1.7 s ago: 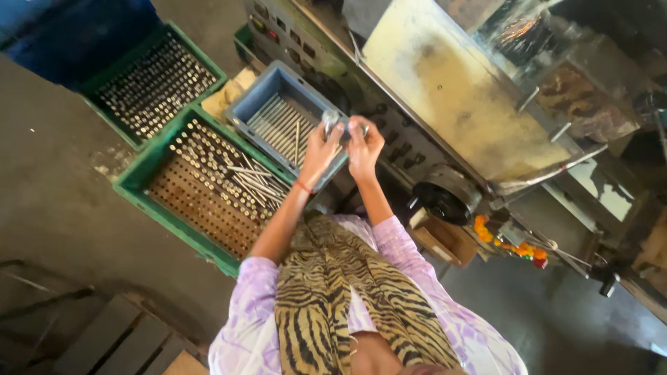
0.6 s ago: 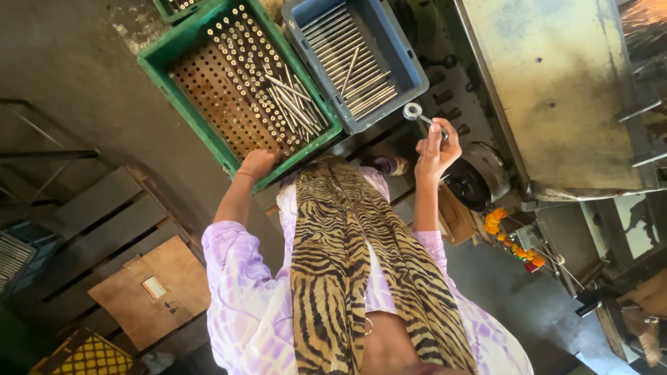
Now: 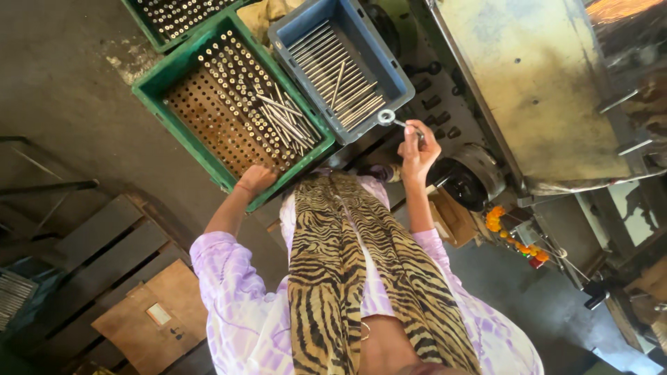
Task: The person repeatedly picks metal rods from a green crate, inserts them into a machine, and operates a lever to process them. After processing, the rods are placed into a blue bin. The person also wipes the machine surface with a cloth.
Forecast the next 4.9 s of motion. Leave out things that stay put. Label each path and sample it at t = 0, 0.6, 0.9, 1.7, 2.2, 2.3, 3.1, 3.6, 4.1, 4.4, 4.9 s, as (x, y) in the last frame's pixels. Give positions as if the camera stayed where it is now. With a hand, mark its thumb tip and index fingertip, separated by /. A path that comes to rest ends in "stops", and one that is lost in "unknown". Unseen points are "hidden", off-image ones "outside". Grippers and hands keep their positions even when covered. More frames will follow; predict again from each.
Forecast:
steel ring clamp with screw: (387, 118) (379, 123) (376, 124) (393, 110) (409, 120) (412, 111) (442, 127) (480, 136) (559, 113) (555, 80) (550, 29)
small metal tightening key: (413, 130) (405, 138) (403, 140) (413, 130) (418, 137) (423, 137) (448, 167) (477, 174) (548, 173) hidden hidden
long metal machine lever: hidden hidden hidden outside outside outside outside outside outside (658, 224) (642, 224)
steel rod: hidden hidden hidden (372, 143) (393, 123) (378, 134) (403, 143) (440, 152) (507, 128) (521, 46) (516, 34)
steel rod: hidden hidden hidden hidden hidden hidden hidden hidden outside outside (596, 1)
left hand: (273, 174)/(273, 174) (268, 172)/(270, 174) (264, 177)/(262, 175) (398, 119)/(401, 103) (419, 134)/(417, 123) (425, 126)/(420, 122) (451, 145)/(449, 140) (492, 152)/(485, 146) (567, 115)/(559, 117) (571, 12)/(559, 0) (554, 2)/outside
right hand: (408, 127)/(409, 123) (399, 135)/(400, 130) (394, 136)/(395, 131) (416, 132)/(415, 124) (432, 141)/(415, 146) (428, 143)/(423, 144) (442, 168)/(434, 170) (469, 180)/(476, 192) (544, 168)/(546, 179) (645, 244)/(631, 259) (619, 262)/(594, 268)

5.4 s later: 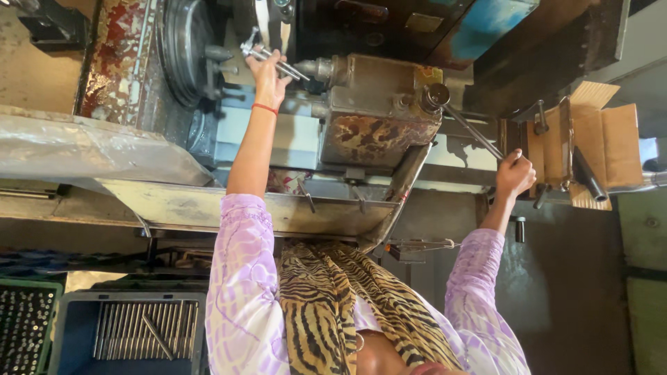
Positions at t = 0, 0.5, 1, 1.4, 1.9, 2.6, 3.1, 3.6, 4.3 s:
steel ring clamp with screw: (248, 47) (232, 60) (233, 56) hidden hidden hidden hidden hidden hidden
steel ring clamp with screw: (234, 59) (228, 65) (229, 62) (223, 28) (198, 199) (156, 278) (154, 302) (158, 264) (261, 243)
small metal tightening key: hidden hidden hidden hidden hidden (217, 222) (208, 227) (239, 175) (315, 192)
steel rod: (281, 64) (265, 61) (265, 59) (275, 54) hidden hidden hidden hidden hidden
steel rod: (273, 66) (257, 68) (257, 65) (257, 54) (196, 204) (152, 285) (149, 311) (211, 262) (214, 281)
left hand: (279, 45)/(259, 37) (261, 48)/(236, 44) (261, 43)/(234, 41) (246, 20)/(241, 26) (232, 169)/(221, 174) (193, 219)/(200, 239) (186, 227)/(197, 244) (244, 212)/(235, 209) (240, 327)/(243, 327)
right hand: (521, 141)/(512, 158) (515, 151)/(508, 166) (507, 158)/(512, 164) (450, 230)/(446, 234) (419, 219)/(415, 221) (218, 215)/(220, 225) (209, 222)/(203, 224) (240, 181)/(237, 173) (313, 195)/(312, 189)

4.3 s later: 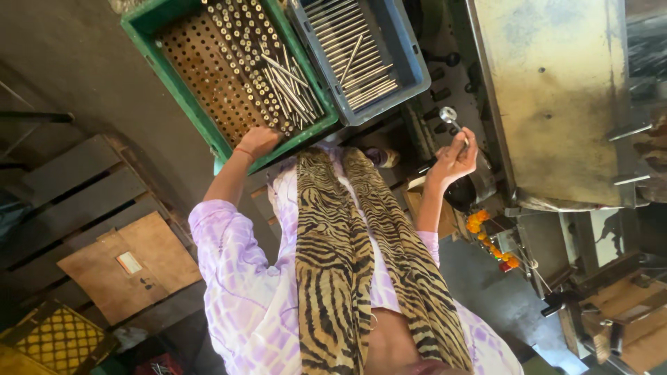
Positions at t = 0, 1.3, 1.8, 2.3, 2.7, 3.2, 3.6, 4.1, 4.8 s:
steel ring clamp with screw: (448, 115) (395, 110) (413, 100) (430, 104) (420, 112) (406, 116) (335, 75) (318, 62) (328, 71)
small metal tightening key: (462, 133) (408, 117) (424, 129) (439, 148) (430, 146) (410, 146) (388, 171) (398, 165) (395, 171)
steel rod: hidden (394, 113) (405, 102) (393, 124) (391, 132) (376, 136) (324, 105) (311, 94) (318, 101)
left hand: (277, 136)/(275, 139) (406, 124)/(409, 108) (429, 116)/(426, 106) (438, 121)/(436, 114) (434, 126)/(427, 120) (416, 126)/(412, 124) (339, 65)/(337, 75) (310, 47)/(319, 64) (327, 55)/(330, 68)
right hand: (460, 134)/(461, 130) (423, 115)/(403, 124) (423, 130)/(429, 125) (426, 154)/(423, 158) (424, 153)/(432, 167) (408, 150)/(410, 167) (382, 160)/(384, 173) (392, 152)/(394, 166) (389, 156)/(390, 168)

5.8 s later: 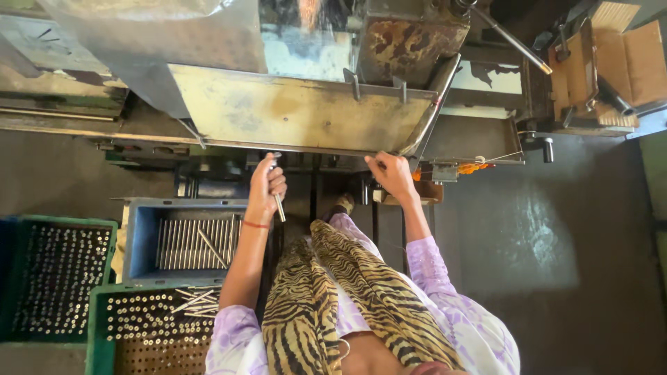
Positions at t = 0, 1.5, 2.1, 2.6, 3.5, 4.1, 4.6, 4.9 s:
steel ring clamp with screw: hidden (265, 29) (273, 29) (274, 22) (255, 37) (255, 34) (253, 32) outside
steel ring clamp with screw: (273, 159) hidden hidden (280, 17) (264, 30) (264, 26) (262, 23) hidden
long metal machine lever: (512, 40) (501, 67) (501, 65) (501, 65) (499, 66) (503, 61) (511, 49) (497, 46)
steel rod: hidden (286, 32) (297, 42) (298, 37) (282, 38) (281, 35) (279, 32) (279, 8)
steel rod: (277, 195) (300, 66) (308, 58) (307, 32) (290, 33) (290, 29) (288, 27) (300, 16)
left hand: (271, 157)/(270, 162) (284, 29)/(280, 25) (298, 12)/(287, 15) (303, 10)/(283, 7) (284, 17)/(260, 18) (283, 11)/(258, 12) (281, 10)/(258, 12) outside
right hand: (366, 158)/(377, 164) (541, 87)/(534, 107) (545, 90)/(537, 108) (548, 93)/(540, 113) (535, 104)/(532, 119) (532, 116)/(532, 125) (522, 116)/(537, 111) (471, 193)/(473, 201)

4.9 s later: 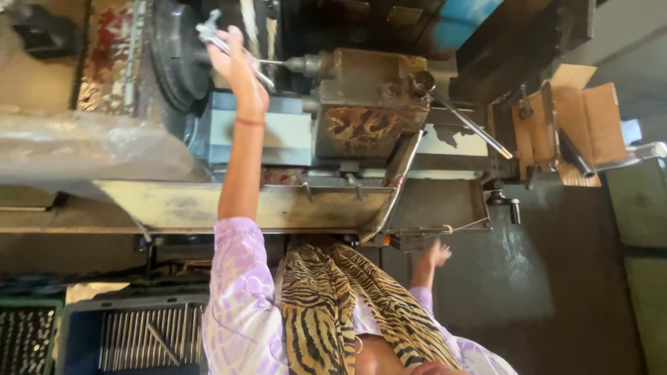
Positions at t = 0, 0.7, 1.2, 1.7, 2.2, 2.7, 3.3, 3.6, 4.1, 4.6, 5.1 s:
steel ring clamp with screw: (207, 30) (205, 209) (187, 259) (186, 259) (200, 214) (293, 204) (283, 230) (245, 237) (258, 243) (247, 241) (262, 253)
small metal tightening key: hidden hidden (218, 232) (215, 239) (224, 211) (318, 203) (309, 226) (274, 229) (292, 235) (283, 229) (297, 251)
steel rod: (239, 58) (200, 218) (180, 272) (176, 278) (201, 238) (224, 271) (224, 271) hidden hidden hidden hidden
steel rod: hidden hidden hidden hidden hidden (167, 317) (178, 283) (249, 252) (264, 265) (249, 271) (263, 262)
left hand: (236, 32)/(229, 35) (221, 202)/(209, 209) (195, 237)/(200, 257) (185, 236)/(193, 255) (218, 219)/(215, 224) (169, 303)/(165, 304) (182, 281)/(187, 276) (252, 245)/(240, 224) (273, 244)/(261, 234) (269, 241)/(263, 239) (287, 248)/(275, 246)
right hand: (444, 224)/(446, 231) (351, 204)/(348, 200) (219, 226)/(220, 236) (204, 242)/(201, 237) (220, 207)/(217, 202) (315, 203)/(314, 198) (302, 228)/(302, 221) (271, 233)/(266, 227) (291, 235)/(286, 233) (293, 231)/(288, 234) (295, 255)/(301, 242)

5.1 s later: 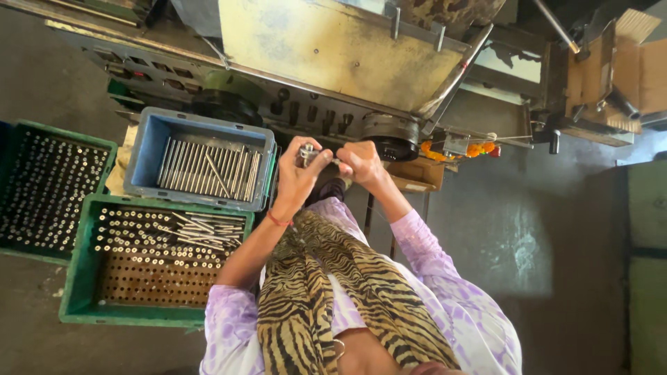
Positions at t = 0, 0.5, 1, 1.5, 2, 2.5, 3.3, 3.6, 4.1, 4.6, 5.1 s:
steel ring clamp with screw: (306, 152) (311, 145) (309, 149) (299, 154) (208, 192) (281, 148) (306, 150) (308, 146) (329, 134) (378, 66) hidden
small metal tightening key: (337, 160) (337, 167) (341, 160) (324, 164) (355, 192) (324, 152) (330, 159) (334, 159) (363, 147) (409, 91) hidden
long metal machine lever: (560, 26) (560, 26) (560, 26) (560, 26) (560, 26) (560, 26) (560, 26) (560, 26) (560, 26) (560, 26) (524, 58)
steel rod: (304, 161) (304, 175) (305, 182) (297, 184) (225, 212) (281, 180) (299, 182) (298, 181) (323, 167) (353, 100) (330, 18)
left hand: (329, 153)/(319, 149) (327, 152)/(323, 148) (328, 147)/(320, 151) (308, 153)/(306, 156) (200, 188)/(207, 195) (288, 148)/(287, 147) (320, 151)/(316, 151) (320, 146)/(317, 147) (346, 133)/(340, 135) (384, 60)/(381, 64) outside
right hand: (335, 162)/(341, 155) (339, 185)/(347, 185) (341, 167)/(362, 173) (326, 172)/(341, 182) (345, 189)/(356, 195) (326, 155)/(327, 151) (327, 164)/(332, 157) (328, 162)/(332, 177) (357, 152)/(354, 165) (408, 99)/(414, 102) (549, 74)/(543, 94)

